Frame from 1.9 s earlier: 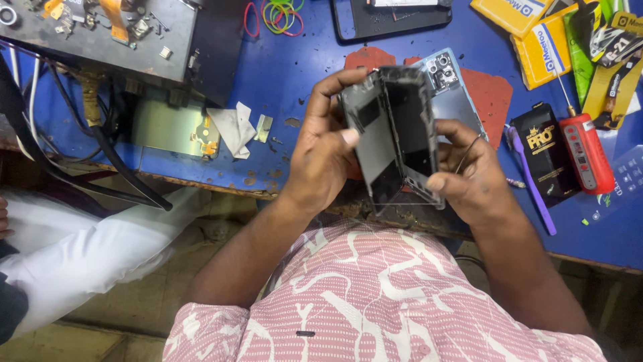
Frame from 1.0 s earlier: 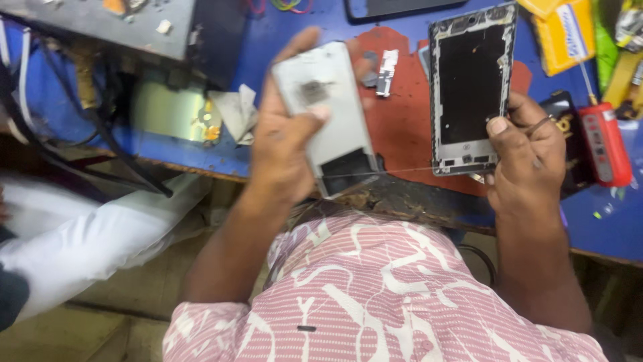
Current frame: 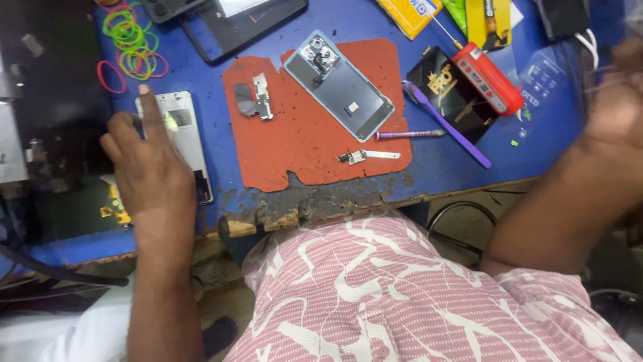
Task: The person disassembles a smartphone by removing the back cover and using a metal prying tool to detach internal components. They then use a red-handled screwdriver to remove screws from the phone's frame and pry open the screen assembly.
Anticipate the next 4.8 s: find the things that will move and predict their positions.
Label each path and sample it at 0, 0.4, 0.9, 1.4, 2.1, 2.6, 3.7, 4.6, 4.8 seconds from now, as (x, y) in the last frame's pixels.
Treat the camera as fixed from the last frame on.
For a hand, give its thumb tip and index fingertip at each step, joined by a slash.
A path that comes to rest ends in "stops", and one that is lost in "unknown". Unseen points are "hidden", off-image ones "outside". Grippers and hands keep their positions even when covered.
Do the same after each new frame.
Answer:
white-backed phone display panel: (183, 143) (162, 146) (122, 172) stops
black and silver phone frame: (325, 112) (284, 144) (233, 183) (209, 194) (230, 194) (249, 183) (269, 198) (261, 193) (258, 193)
red-handled electric screwdriver: (487, 78) (487, 78) (487, 78) (487, 78) (560, 54) (403, 147) (378, 136) (372, 151) (371, 155)
left hand: (158, 143)/(144, 97) (139, 118)/(97, 79) (127, 173)/(173, 97) (104, 185)/(155, 110) (133, 176)/(197, 111) (163, 150)/(221, 100) (195, 157)/(267, 120) (183, 152)/(250, 118) (179, 152)/(247, 116)
right hand: (598, 49)/(604, 29) (508, 96)/(519, 77) (320, 157)/(312, 127) (398, 118)/(390, 98) (537, 87)/(554, 50) (396, 165)/(391, 119) (381, 134)/(381, 108) (379, 147)/(372, 123) (380, 153)/(372, 127)

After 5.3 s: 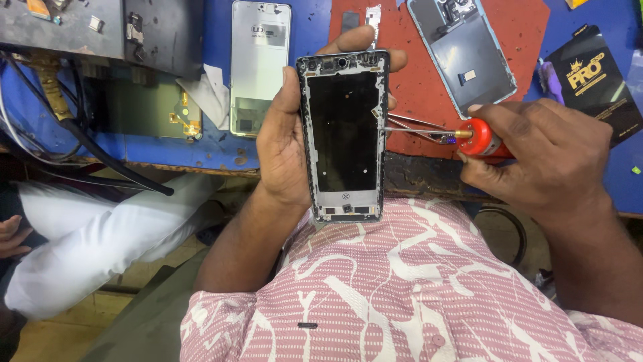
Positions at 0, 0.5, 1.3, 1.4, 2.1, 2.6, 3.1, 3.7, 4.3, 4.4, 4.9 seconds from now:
black and silver phone frame: (344, 137) (339, 130) (326, 107) (323, 104) (314, 102) (314, 87) (306, 92) (303, 80) (298, 60) (298, 59) (275, 58)
red-handled electric screwdriver: (482, 139) (476, 148) (459, 158) (457, 159) (453, 167) (447, 169) (430, 173) (422, 165) (397, 147) stops
left hand: (282, 67)/(357, 49) (274, 60)/(349, 43) (256, 44)/(340, 52) (253, 43)/(332, 46) (249, 36)/(315, 58) (252, 26)/(317, 31) (220, 17)/outside outside (222, 3)/(276, 4) (224, 10)/(273, 8) (189, 24)/(229, 1)
right hand: (471, 146)/(485, 111) (457, 154)/(475, 118) (454, 160)/(459, 128) (454, 163)/(461, 132) (453, 167)/(455, 138) (447, 177)/(457, 141) (435, 170)/(428, 139) (426, 176)/(427, 134) (405, 154)/(407, 121) (405, 152)/(406, 121) (404, 150)/(401, 118)

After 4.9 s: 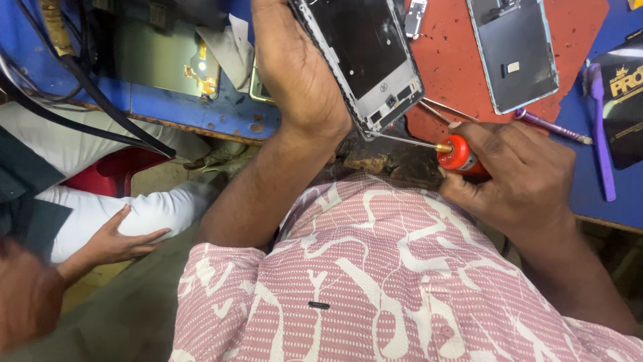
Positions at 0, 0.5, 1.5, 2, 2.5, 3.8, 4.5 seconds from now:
black and silver phone frame: (357, 45) (400, 73) (410, 86) (409, 86) (405, 89) (396, 87) (392, 82)
red-handled electric screwdriver: (460, 156) (491, 132) (486, 130) (477, 139) (473, 138) (462, 149) (457, 155)
left hand: outside outside/(402, 11) outside/(432, 39) outside/(431, 46) (375, 2)/(428, 37) (369, 4)/(421, 32) (374, 14)/(416, 41)
right hand: (453, 159)/(462, 128) (478, 135)/(490, 100) (478, 135)/(485, 97) (472, 142)/(478, 107) (465, 142)/(474, 106) (460, 149)/(460, 116) (455, 152)/(454, 123)

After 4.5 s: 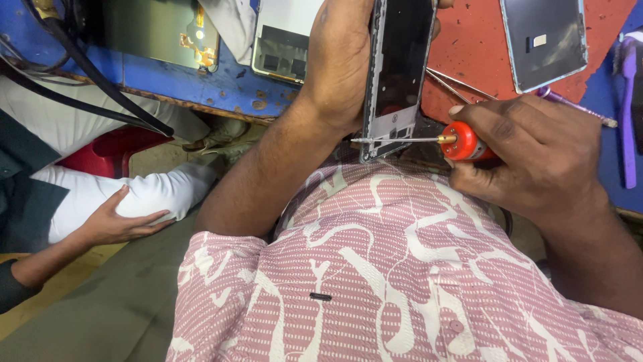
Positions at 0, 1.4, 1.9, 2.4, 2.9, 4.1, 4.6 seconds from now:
black and silver phone frame: (400, 62) (393, 54) (376, 53) (356, 54) (345, 58) (429, 138) (429, 140)
red-handled electric screwdriver: (466, 143) (457, 154) (479, 155) (502, 153) (489, 159) (530, 115) (522, 116)
left hand: outside/(427, 16) outside outside outside outside (450, 106)/(465, 78) (451, 107)/(467, 80)
right hand: (464, 140)/(465, 109) (459, 156)/(454, 123) (472, 158)/(478, 122) (484, 156)/(506, 125) (477, 161)/(493, 130) (508, 126)/(545, 82) (498, 124)/(530, 82)

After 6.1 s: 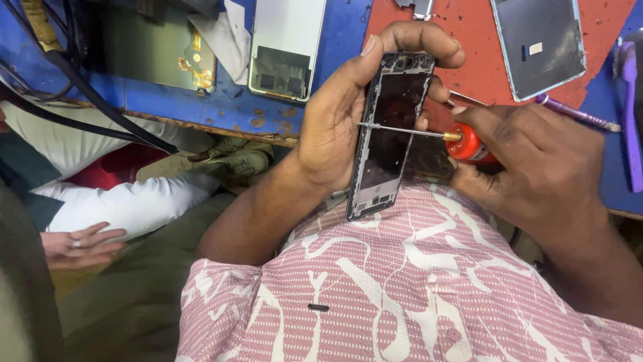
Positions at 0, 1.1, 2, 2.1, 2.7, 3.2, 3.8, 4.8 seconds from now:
black and silver phone frame: (390, 136) (388, 136) (407, 153) (405, 154) (398, 141) (393, 128) (391, 127) (367, 96)
red-handled electric screwdriver: (470, 146) (532, 122) (526, 122) (523, 123) (539, 126) (510, 146) (526, 139) (496, 170)
left hand: (367, 36)/(427, 67) (389, 86)/(425, 51) (430, 120)/(451, 95) (430, 119)/(450, 96) (417, 106)/(441, 64) (409, 93)/(433, 43) (406, 89)/(431, 41) (373, 37)/(385, 34)
right hand: (463, 155)/(468, 113) (512, 133)/(538, 93) (506, 132)/(534, 95) (505, 131)/(532, 93) (526, 135)/(544, 98) (494, 160)/(509, 115) (511, 153)/(530, 109) (502, 173)/(497, 143)

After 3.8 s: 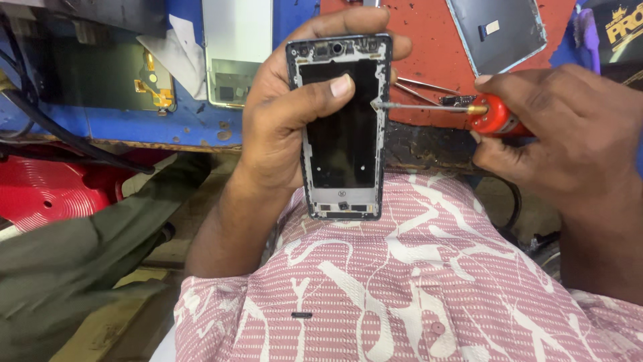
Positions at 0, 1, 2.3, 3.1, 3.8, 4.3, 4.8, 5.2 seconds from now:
black and silver phone frame: (342, 127) (315, 97) (289, 83) (350, 85) (357, 76) stops
red-handled electric screwdriver: (494, 117) (469, 152) (464, 75) (496, 138) (382, 211) (370, 226) (417, 173) (486, 124)
metal tweezers: (426, 92) (426, 92) (419, 52) (453, 25) stops
left hand: (346, 87)/(369, 31) (302, 37)/(314, 31) (181, 46)/(223, 8) (305, 72)/(297, 26) (274, 189)/(260, 196) (237, 203)/(231, 222) (143, 218)/(132, 198) (173, 154)/(182, 126)
right hand: (483, 133)/(494, 85) (476, 154)/(466, 124) (456, 84)/(466, 54) (467, 163)/(476, 99) (375, 239)/(359, 201) (364, 253)/(349, 211) (402, 196)/(403, 141) (464, 139)/(481, 90)

